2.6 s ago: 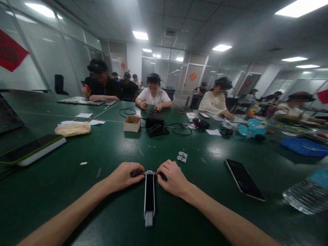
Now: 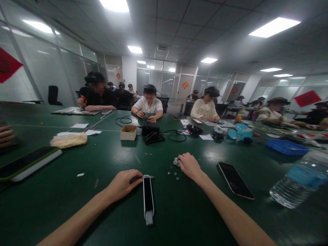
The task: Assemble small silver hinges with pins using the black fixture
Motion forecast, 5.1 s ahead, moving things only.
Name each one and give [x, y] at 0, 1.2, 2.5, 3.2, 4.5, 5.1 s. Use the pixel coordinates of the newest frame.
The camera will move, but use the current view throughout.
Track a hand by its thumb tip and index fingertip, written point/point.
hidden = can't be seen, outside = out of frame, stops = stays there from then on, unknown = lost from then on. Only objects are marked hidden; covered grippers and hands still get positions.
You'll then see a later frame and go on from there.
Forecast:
small silver hinge plate: [176, 162] [149, 183] [135, 177] [137, 180] [139, 181] hidden
small silver hinge plate: [179, 160] [179, 160] [179, 160] [179, 160] [156, 179] [157, 179]
left hand: [142, 180]/[143, 179] [146, 187]/[147, 181] [134, 177]/[135, 179] [138, 179]/[139, 179] stops
right hand: [180, 160]/[178, 161] [156, 179]/[151, 179] [156, 179]/[153, 180] [155, 180]/[152, 180] [155, 180]/[153, 176] [153, 183]/[152, 177]

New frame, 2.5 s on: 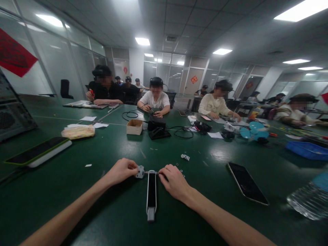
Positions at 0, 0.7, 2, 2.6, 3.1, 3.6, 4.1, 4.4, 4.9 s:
small silver hinge plate: [185, 157] [185, 157] [161, 174] stops
right hand: [160, 175]/[158, 175] [160, 175]/[157, 175] [160, 176]/[157, 171] [158, 179]/[157, 172] [163, 171]/[162, 168] [178, 163]/[174, 163] [179, 164]/[177, 165] [171, 165]/[170, 167] [162, 173]/[160, 173]

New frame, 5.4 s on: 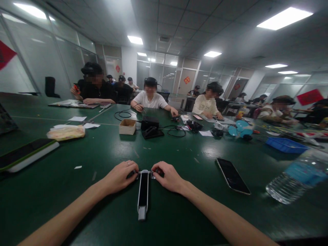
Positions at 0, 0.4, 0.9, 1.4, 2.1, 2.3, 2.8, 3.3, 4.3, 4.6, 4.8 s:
left hand: [136, 174]/[138, 175] [136, 174]/[138, 174] [135, 174]/[138, 174] [145, 176]/[144, 176] [145, 183]/[149, 185] [145, 184]/[150, 186] [135, 167]/[134, 169] [139, 172]/[136, 176] [139, 171]/[138, 172] [137, 173]/[138, 173] [137, 174]/[138, 173]
right hand: [155, 175]/[152, 172] [158, 169]/[155, 166] [168, 168]/[166, 168] [150, 173]/[147, 174] [150, 188]/[147, 187] [150, 187]/[146, 187] [157, 169]/[155, 171] [156, 174]/[155, 176] stops

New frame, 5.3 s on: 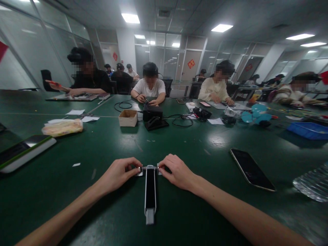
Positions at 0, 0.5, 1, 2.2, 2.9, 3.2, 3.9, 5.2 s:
right hand: [160, 170]/[159, 169] [159, 169]/[158, 168] [175, 151]/[173, 151] [179, 162]/[177, 163] [171, 162]/[171, 162] [160, 170]/[159, 169] [159, 171]/[157, 169] [159, 172]/[157, 169]

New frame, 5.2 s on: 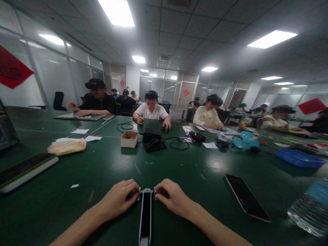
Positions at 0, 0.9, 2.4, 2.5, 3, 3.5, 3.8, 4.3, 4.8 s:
left hand: [137, 194]/[139, 195] [138, 193]/[140, 193] [138, 193]/[139, 193] [138, 193]/[139, 194] [137, 194]/[139, 193] [138, 194]/[139, 194] [138, 191]/[139, 189] [148, 204]/[147, 203] [142, 197]/[145, 197]
right hand: [157, 196]/[155, 193] [158, 192]/[156, 192] [161, 192]/[156, 191] [162, 190]/[158, 189] [181, 203]/[175, 190] [174, 192]/[172, 191] [158, 195]/[156, 195] [150, 203]/[148, 204] [150, 204]/[145, 202]

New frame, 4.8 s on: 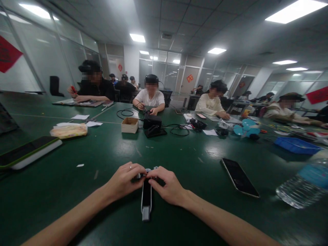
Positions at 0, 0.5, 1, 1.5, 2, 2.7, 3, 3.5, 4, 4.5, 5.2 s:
black and silver bar fixture: [147, 194] [147, 194] [147, 194] [147, 193] [147, 193] [147, 193] [147, 194] [143, 196] [172, 161] [207, 148] [208, 151]
small silver hinge plate: [139, 175] [139, 175] [139, 173] [139, 173] [139, 173] [139, 172] [139, 174] [132, 175] [161, 157] [197, 144] [197, 143]
left hand: [143, 175]/[146, 175] [135, 171]/[135, 170] [138, 174]/[139, 172] [139, 174]/[139, 172] [139, 174]/[139, 172] [140, 173]/[139, 172] [140, 171]/[139, 172] [136, 164]/[135, 169] [130, 159]/[130, 164] [131, 160]/[132, 163] [133, 162]/[132, 166]
right hand: [150, 181]/[145, 180] [160, 167]/[159, 167] [157, 172]/[156, 172] [157, 173]/[156, 173] [157, 172]/[155, 172] [157, 173]/[155, 172] [157, 172]/[155, 172] [143, 181]/[149, 178] [172, 161]/[175, 158] [205, 147]/[209, 148] [200, 142]/[199, 143]

